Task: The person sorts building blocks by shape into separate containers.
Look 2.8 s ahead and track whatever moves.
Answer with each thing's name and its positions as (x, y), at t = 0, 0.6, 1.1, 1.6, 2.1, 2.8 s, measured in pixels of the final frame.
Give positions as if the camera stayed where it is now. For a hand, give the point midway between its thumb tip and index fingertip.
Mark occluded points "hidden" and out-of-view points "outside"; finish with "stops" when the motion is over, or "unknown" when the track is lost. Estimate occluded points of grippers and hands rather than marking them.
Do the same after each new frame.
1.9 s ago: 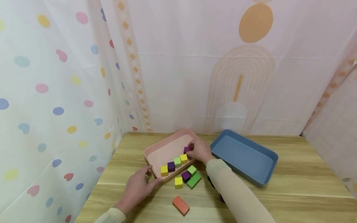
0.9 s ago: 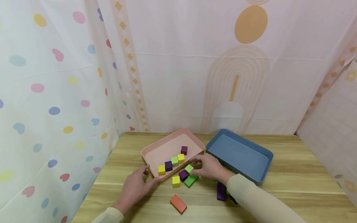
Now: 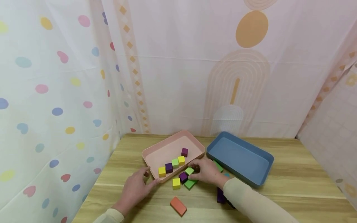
light green cube: (190, 171) (189, 170) (189, 170) (190, 169) (193, 162) (193, 149)
right hand: (180, 171) (180, 170) (181, 169) (182, 168) (185, 161) (185, 148)

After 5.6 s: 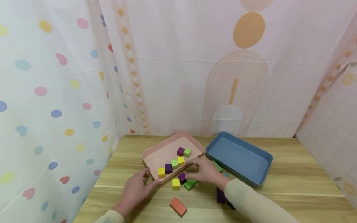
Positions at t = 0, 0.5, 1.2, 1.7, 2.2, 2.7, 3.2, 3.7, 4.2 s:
purple cube: (182, 178) (182, 178) (184, 178) (188, 172) (193, 157) (194, 149) (193, 151) (191, 153) (190, 154)
right hand: (177, 169) (172, 175) (172, 177) (177, 170) (182, 154) (183, 147) (182, 149) (180, 151) (179, 151)

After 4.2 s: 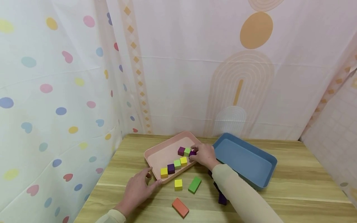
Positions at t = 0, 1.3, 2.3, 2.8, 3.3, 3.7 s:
dark violet cube: (213, 172) (213, 172) (213, 172) (209, 170) (199, 155) (188, 147)
right hand: (182, 151) (193, 150) (201, 169) (198, 166) (188, 152) (178, 144)

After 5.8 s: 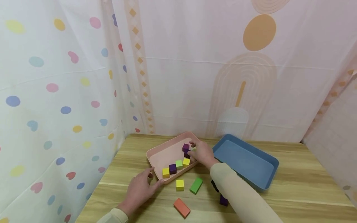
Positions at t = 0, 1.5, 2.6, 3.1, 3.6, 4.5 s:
yellow cube: (180, 185) (179, 184) (183, 174) (181, 157) (182, 151) (180, 156)
right hand: (180, 147) (169, 183) (172, 171) (170, 154) (172, 148) (170, 153)

